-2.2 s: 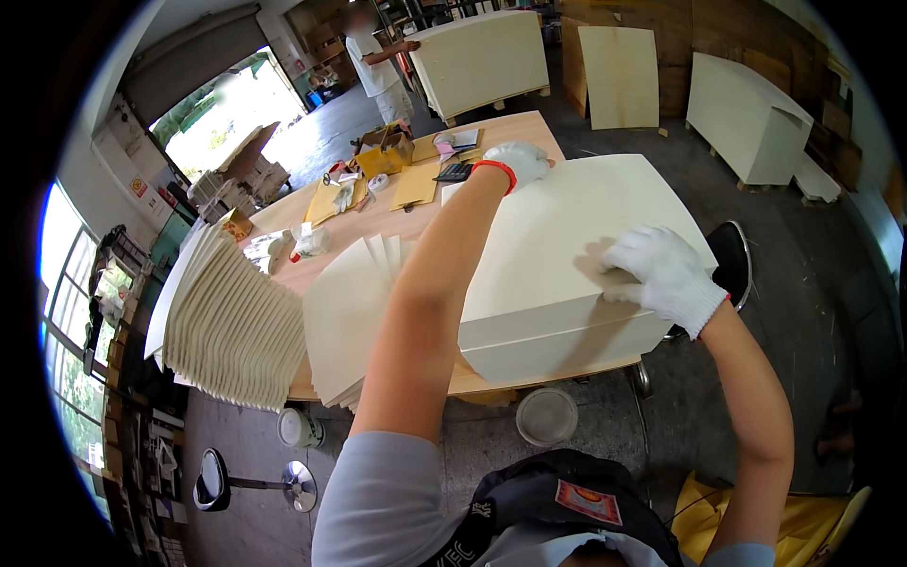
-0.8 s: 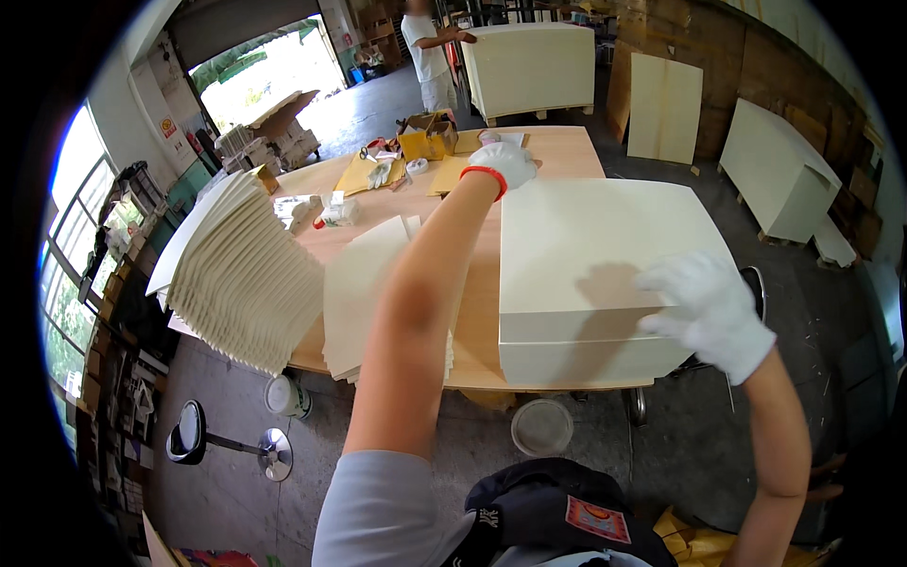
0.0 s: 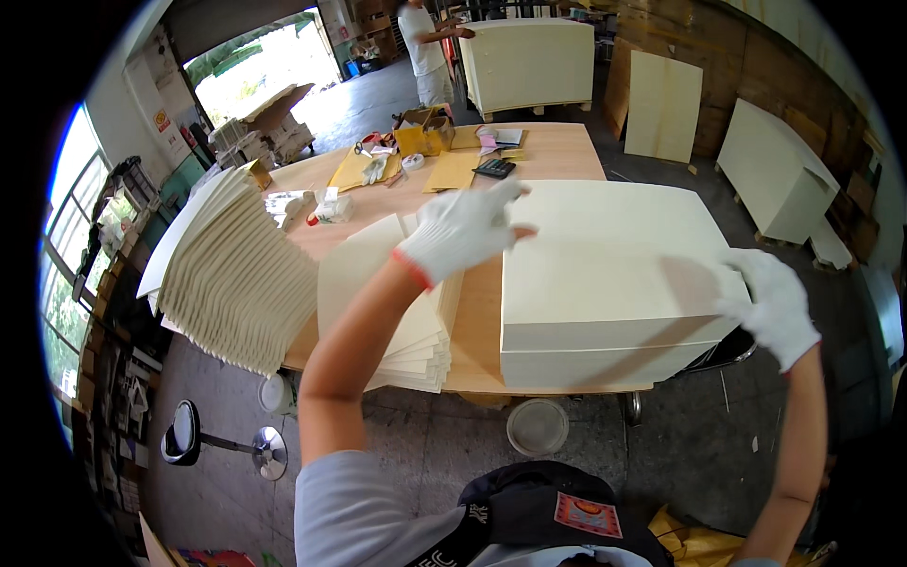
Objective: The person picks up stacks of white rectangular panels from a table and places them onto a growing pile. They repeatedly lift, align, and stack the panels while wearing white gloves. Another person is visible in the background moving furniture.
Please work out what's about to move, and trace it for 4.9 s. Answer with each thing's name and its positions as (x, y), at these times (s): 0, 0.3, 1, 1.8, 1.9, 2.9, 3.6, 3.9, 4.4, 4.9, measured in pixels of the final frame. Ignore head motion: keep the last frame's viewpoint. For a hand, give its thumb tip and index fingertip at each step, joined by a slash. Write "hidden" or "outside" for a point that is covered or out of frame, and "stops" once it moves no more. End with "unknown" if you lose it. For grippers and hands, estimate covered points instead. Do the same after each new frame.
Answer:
bunch of white paper sheets: (612, 248) (612, 248) (612, 248) (593, 236) stops
left hand: (531, 238)/(521, 195) (515, 342)/(524, 286) (631, 295)/(643, 263) (700, 287)/(708, 277) (701, 287)/(710, 276) (708, 296)/(716, 271) (708, 300)/(711, 276) (710, 296)/(716, 273) (710, 303)/(711, 279) (705, 288)/(727, 258)
right hand: (714, 313)/(725, 269) (754, 334)/(762, 315) (741, 323)/(745, 311) (738, 266)/(740, 274) (742, 258)/(738, 270) (756, 262)/(742, 278) stops

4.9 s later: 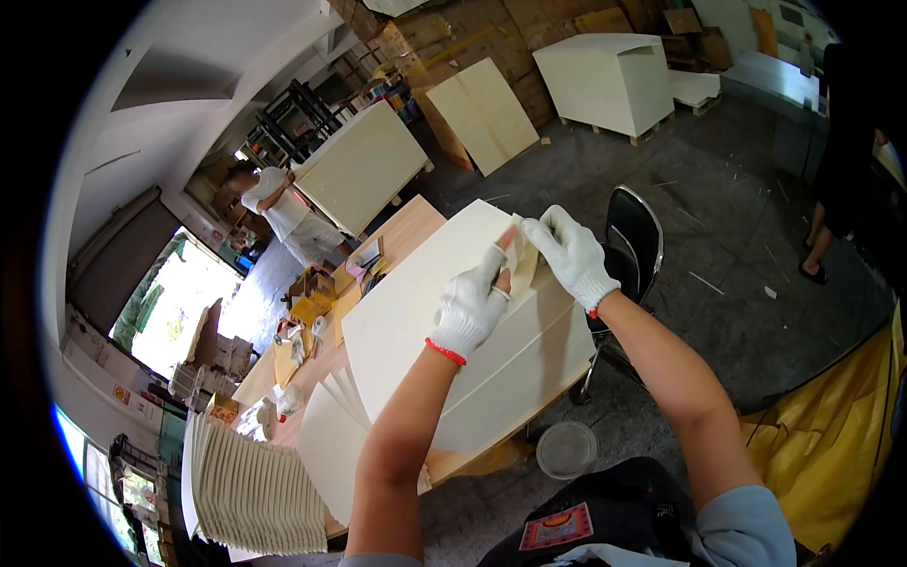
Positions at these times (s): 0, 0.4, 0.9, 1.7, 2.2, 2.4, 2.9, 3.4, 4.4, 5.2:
left hand: (507, 279)/(507, 238) (511, 261)/(504, 222) (513, 270)/(514, 235) (521, 277)/(521, 252) (530, 284)/(525, 258) (522, 277)/(524, 252) (528, 284)/(523, 260) (519, 276)/(520, 233) (511, 271)/(523, 253) (523, 274)/(522, 247)
right hand: (530, 221)/(545, 239) (535, 224)/(547, 240) (553, 249)/(574, 249) (541, 222)/(550, 240) (541, 223)/(549, 240) (541, 224)/(547, 240) (541, 223)/(545, 237) (543, 228)/(554, 243) (541, 250)/(557, 242) (540, 229)/(544, 238)

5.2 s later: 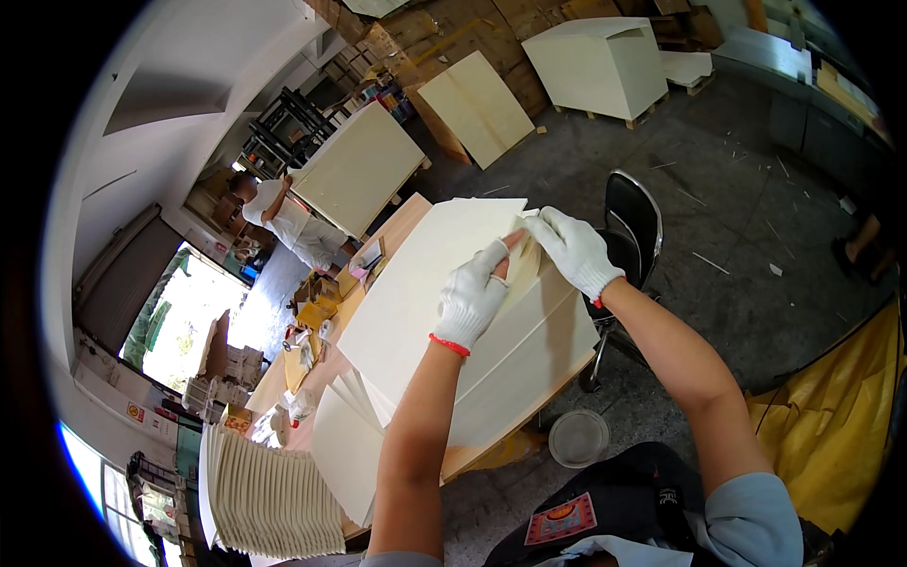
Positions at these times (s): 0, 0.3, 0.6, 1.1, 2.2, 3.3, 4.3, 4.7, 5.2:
left hand: (517, 266)/(516, 239) (525, 277)/(522, 251) (511, 266)/(517, 242) (524, 277)/(524, 249) (518, 270)/(511, 236) (523, 274)/(521, 244) (518, 266)/(522, 248) (526, 278)/(530, 251) (516, 298)/(516, 269)
right hand: (532, 220)/(537, 229) (534, 220)/(538, 227) (534, 218)/(548, 232) (536, 219)/(545, 232) (543, 239)/(558, 244) (533, 223)/(540, 236) (536, 225)/(542, 234) (540, 222)/(548, 233) (512, 240)/(506, 242)

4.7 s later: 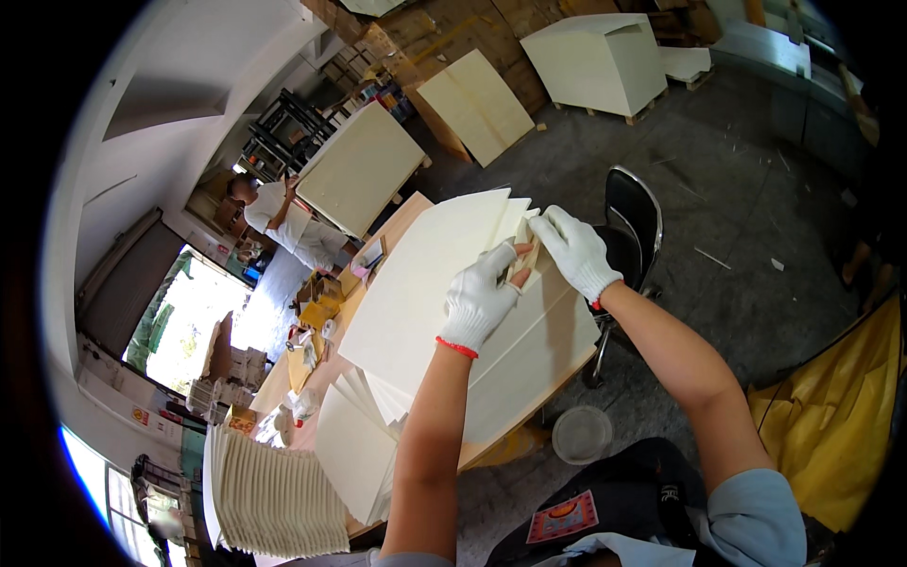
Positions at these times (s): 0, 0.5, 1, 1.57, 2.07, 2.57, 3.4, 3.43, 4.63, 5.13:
bunch of white paper sheets: (429, 288) (417, 302) (420, 302) (482, 358) (319, 403) (348, 446) stops
left hand: (522, 275)/(526, 248) (512, 295)/(511, 266) (481, 394)/(479, 380) (448, 418)/(468, 402) (361, 498)/(350, 484) (372, 481)/(372, 476) (383, 512)/(383, 504) (389, 518)/(389, 511) (531, 495)/(533, 480) (480, 488)/(494, 469)
right hand: (535, 219)/(543, 230) (508, 238)/(502, 240) (486, 283)/(487, 283) (607, 316)/(593, 320) (438, 374)/(402, 362) (376, 447)/(393, 448) (518, 470)/(518, 470) (541, 466)/(541, 467) (566, 474)/(565, 477) (544, 494)/(542, 492)

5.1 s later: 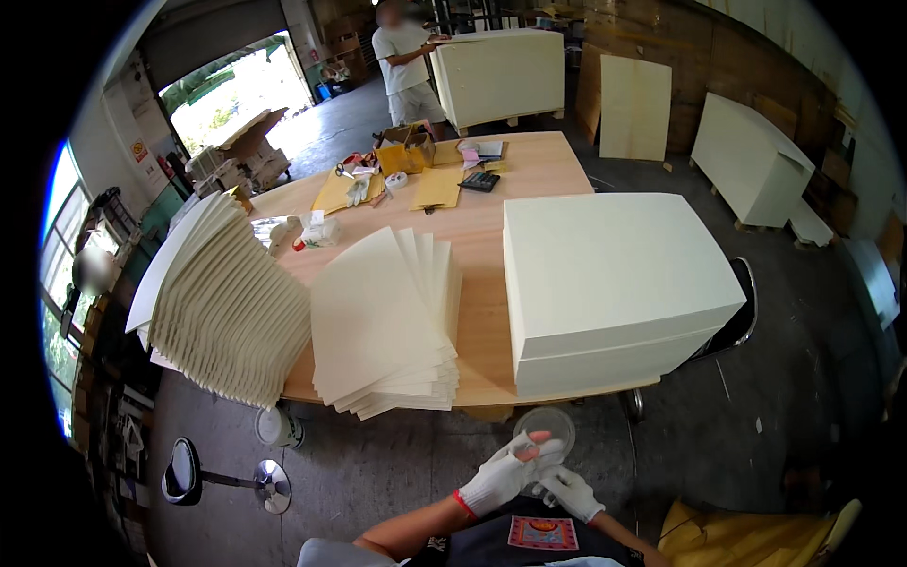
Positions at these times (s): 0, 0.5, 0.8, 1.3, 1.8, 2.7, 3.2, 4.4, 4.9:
left hand: (533, 448)/(548, 434) outside outside outside (726, 377)/(739, 352) (692, 283)/(702, 271) (696, 291)/(700, 264) (702, 282)/(708, 266) (705, 281)/(709, 267)
right hand: (543, 478)/(536, 474) (524, 473)/(521, 469) (527, 471)/(523, 469) (565, 463)/(558, 464) (741, 334)/(729, 335) (738, 244)/(725, 264) (745, 254)/(730, 265) stops

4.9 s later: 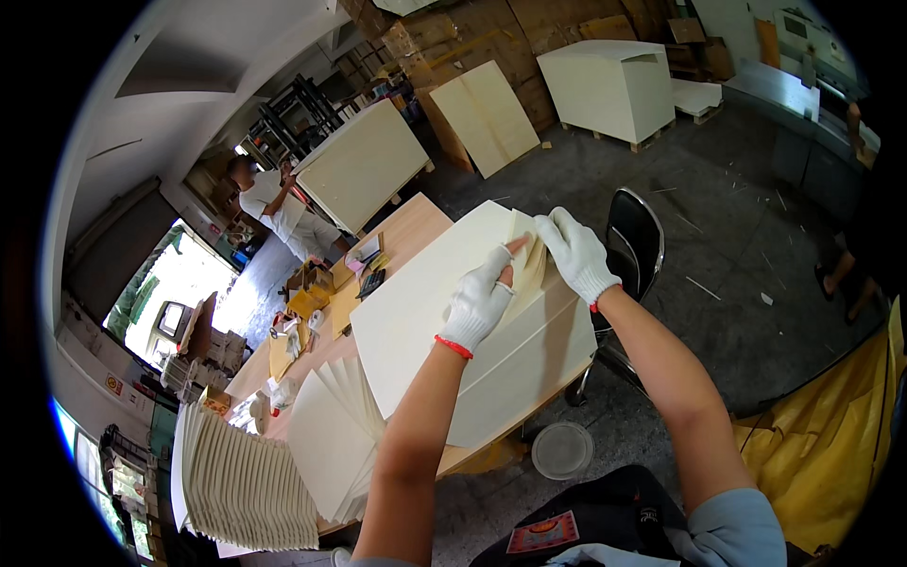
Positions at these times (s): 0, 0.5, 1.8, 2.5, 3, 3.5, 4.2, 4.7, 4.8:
left hand: (519, 273)/(519, 256) (527, 284)/(522, 259) (533, 280)/(530, 253) (538, 285)/(534, 252) (528, 274)/(535, 252) (536, 283)/(537, 255) (535, 284)/(537, 259) (538, 287)/(538, 256) (538, 285)/(543, 254)
right hand: (540, 218)/(551, 234) (541, 218)/(551, 232) (550, 223)/(553, 236) (552, 228)/(556, 235) (550, 231)/(555, 233) (552, 231)/(559, 237) (554, 230)/(563, 247) stops

